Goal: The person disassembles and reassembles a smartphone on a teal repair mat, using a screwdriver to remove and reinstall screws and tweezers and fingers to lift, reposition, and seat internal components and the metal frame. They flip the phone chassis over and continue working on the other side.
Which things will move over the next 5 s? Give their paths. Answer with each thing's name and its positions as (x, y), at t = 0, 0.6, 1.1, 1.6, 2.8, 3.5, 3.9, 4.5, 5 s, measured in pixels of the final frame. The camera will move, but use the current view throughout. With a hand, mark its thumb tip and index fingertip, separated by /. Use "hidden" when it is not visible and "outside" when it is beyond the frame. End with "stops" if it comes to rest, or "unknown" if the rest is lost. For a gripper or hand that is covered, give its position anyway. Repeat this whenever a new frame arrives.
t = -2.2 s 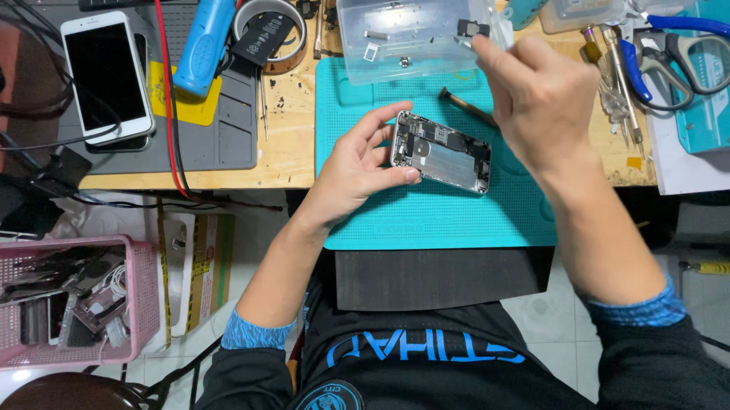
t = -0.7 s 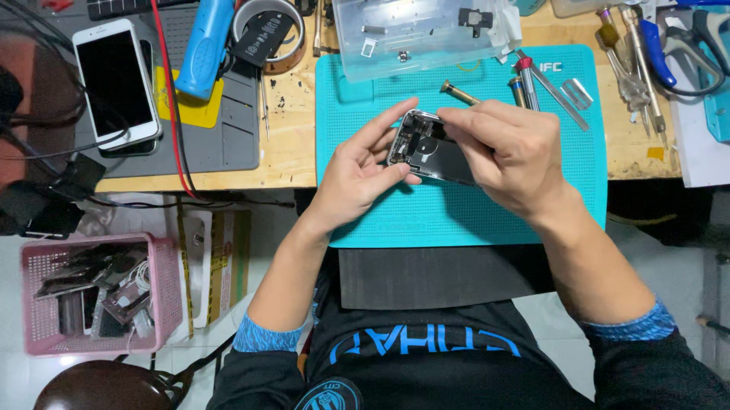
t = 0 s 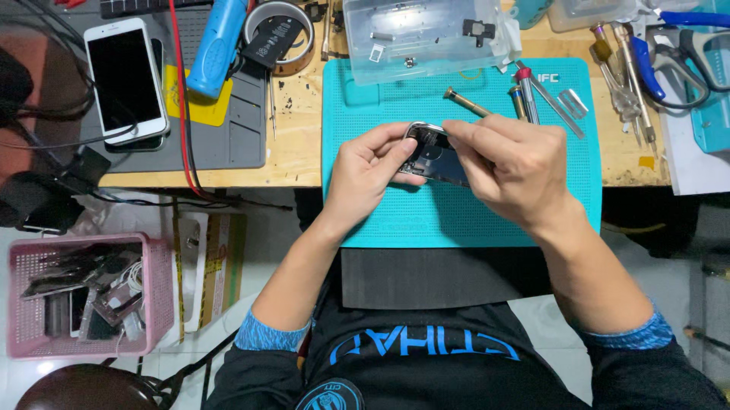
open smartphone chassis: (445, 156) (447, 157) (448, 158) (445, 154) (445, 156) (445, 156) (446, 156) (444, 149) (440, 140)
left hand: (408, 144)/(422, 126) (409, 145)/(424, 127) (410, 146)/(423, 128) (407, 147)/(418, 121) (408, 146)/(418, 125) (409, 148)/(418, 125) (409, 150)/(418, 125) (405, 140)/(416, 122) (362, 109)/(405, 110)
right hand: (457, 138)/(449, 127) (459, 135)/(452, 128) (459, 136)/(451, 126) (462, 138)/(458, 124) (461, 136)/(455, 122) (463, 138)/(457, 124) (465, 136)/(455, 124) (461, 145)/(455, 127) (431, 145)/(424, 128)

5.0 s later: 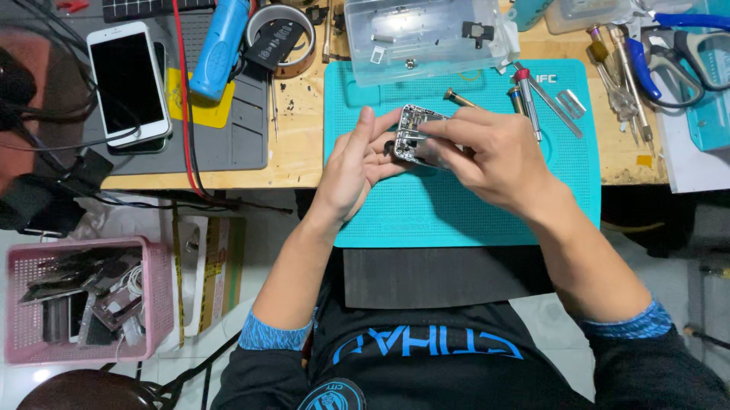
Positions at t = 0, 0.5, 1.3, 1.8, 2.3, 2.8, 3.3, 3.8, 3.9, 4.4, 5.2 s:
open smartphone chassis: (439, 141) (443, 142) (446, 138) (440, 138) (431, 131) (435, 137) (434, 132) (436, 130) stops
curved metal tweezers: (431, 138) (424, 135) (388, 7) (433, 32) (487, 103) (494, 97) (519, 85) (484, 100) (475, 104) (457, 114) (451, 130)
small black phone component: (389, 148) (391, 147) (362, 16) (356, 30) stops
left hand: (363, 111)/(405, 112) (363, 109)/(404, 108) (394, 131)/(398, 100) (393, 143)/(395, 95) (380, 150)/(388, 96) (381, 127)/(399, 123) (384, 127)/(402, 122) (386, 128)/(406, 113) (386, 129)/(406, 111) (388, 130)/(410, 110) (386, 132)/(405, 106)
right hand: (431, 146)/(424, 129) (429, 140)/(421, 127) (409, 16)/(405, 19) (444, 48)/(445, 38) (482, 110)/(484, 99) (484, 112)/(482, 104) (502, 96)/(508, 76) (478, 109)/(481, 87) (471, 112)/(472, 90) (460, 121)/(454, 101) (459, 133)/(455, 121)

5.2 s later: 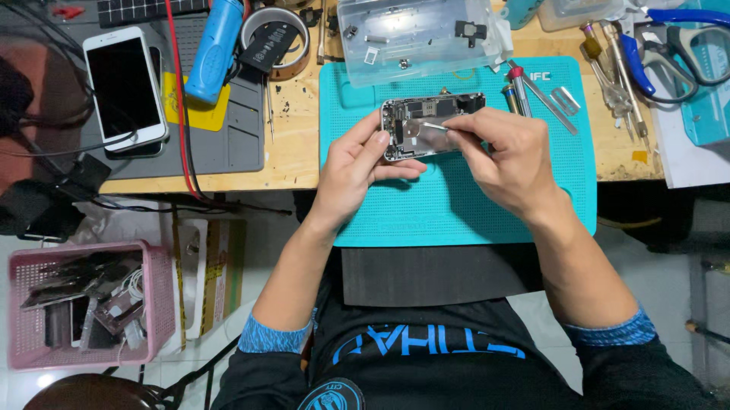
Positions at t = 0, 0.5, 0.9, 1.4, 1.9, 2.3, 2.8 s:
open smartphone chassis: (435, 125) (437, 126) (438, 128) (425, 133) (418, 145) (423, 149) (428, 150)
curved metal tweezers: (447, 129) (443, 125) (442, 123) (532, 89) hidden hidden hidden
blue-capped precision screwdriver: (511, 100) (511, 100) (511, 100) (511, 100) (511, 100) (512, 92) (508, 83)
left hand: (383, 132)/(401, 106) (380, 133)/(401, 110) (383, 135)/(404, 111) (377, 141)/(384, 105) (385, 163)/(367, 103) (388, 183)/(375, 117) (394, 184)/(383, 119)
right hand: (455, 132)/(450, 120) (447, 132)/(448, 118) (447, 129)/(447, 117) (535, 102)/(544, 98) (505, 116)/(510, 110) (504, 103)/(520, 103) (491, 98)/(509, 65)

